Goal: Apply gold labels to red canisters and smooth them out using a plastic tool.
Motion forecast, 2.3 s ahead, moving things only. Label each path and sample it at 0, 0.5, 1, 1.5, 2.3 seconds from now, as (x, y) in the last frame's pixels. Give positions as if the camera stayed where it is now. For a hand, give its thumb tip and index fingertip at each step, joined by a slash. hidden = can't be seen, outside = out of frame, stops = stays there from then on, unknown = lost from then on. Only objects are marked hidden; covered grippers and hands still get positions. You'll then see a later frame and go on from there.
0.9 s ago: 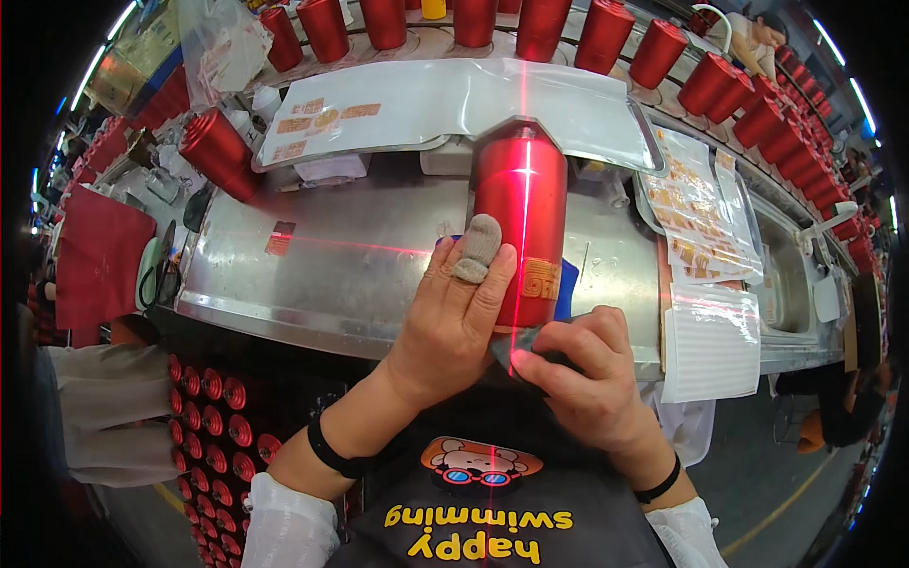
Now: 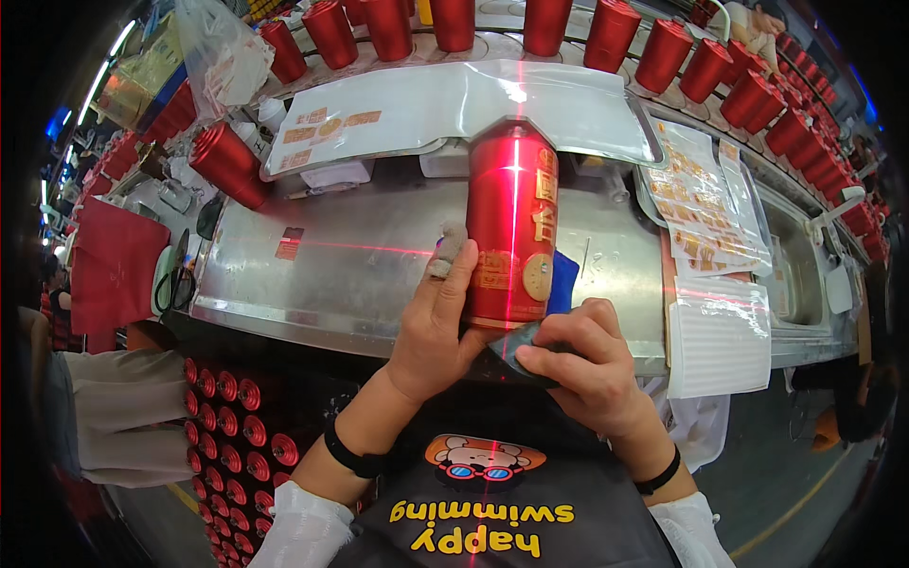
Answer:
left hand: (512, 323)/(482, 239) (507, 324)/(491, 241) (512, 323)/(508, 244) (514, 325)/(490, 237) (514, 327)/(488, 237)

